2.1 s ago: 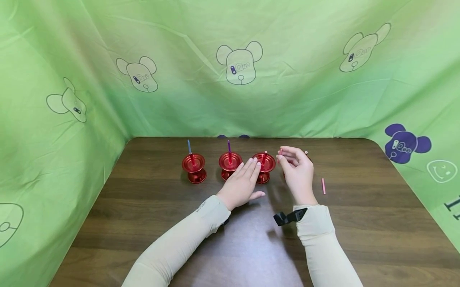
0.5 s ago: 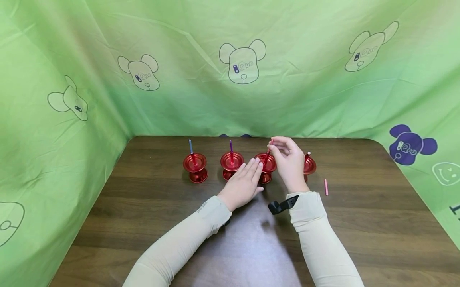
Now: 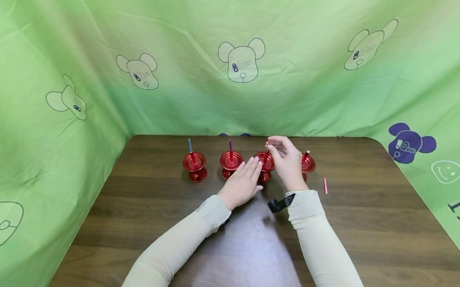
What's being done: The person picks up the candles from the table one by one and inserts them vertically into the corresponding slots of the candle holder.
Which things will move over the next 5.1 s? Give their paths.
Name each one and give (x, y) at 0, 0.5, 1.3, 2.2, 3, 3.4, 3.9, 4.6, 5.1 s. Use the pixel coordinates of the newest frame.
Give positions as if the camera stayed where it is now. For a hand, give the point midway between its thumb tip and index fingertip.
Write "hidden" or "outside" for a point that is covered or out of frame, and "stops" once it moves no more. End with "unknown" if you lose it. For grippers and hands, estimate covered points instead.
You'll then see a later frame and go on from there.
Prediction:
right hand: (280, 142) (280, 142) (281, 143) (307, 142) (336, 153) (340, 158) (343, 166) (338, 181) (338, 182)

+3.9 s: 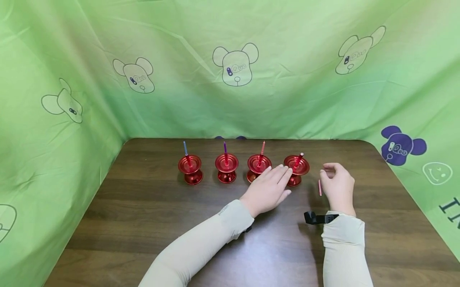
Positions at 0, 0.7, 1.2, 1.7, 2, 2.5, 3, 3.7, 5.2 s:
pink striped candle: (320, 187) (319, 189) (318, 188) (317, 188) (318, 185) (319, 180) (317, 174) (316, 164) (308, 150)
right hand: (336, 168) (331, 183) (332, 184) (330, 186) (329, 184) (332, 176) (329, 169) (330, 157) (325, 146)

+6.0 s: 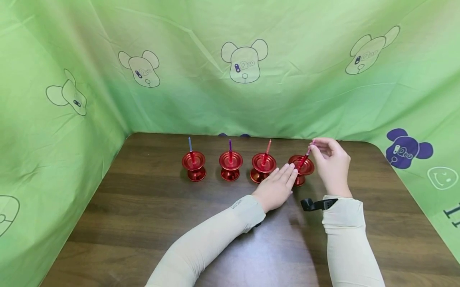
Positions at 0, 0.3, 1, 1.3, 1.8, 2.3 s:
right hand: (325, 142) (324, 144) (325, 144) (327, 145) (334, 148) (341, 151)

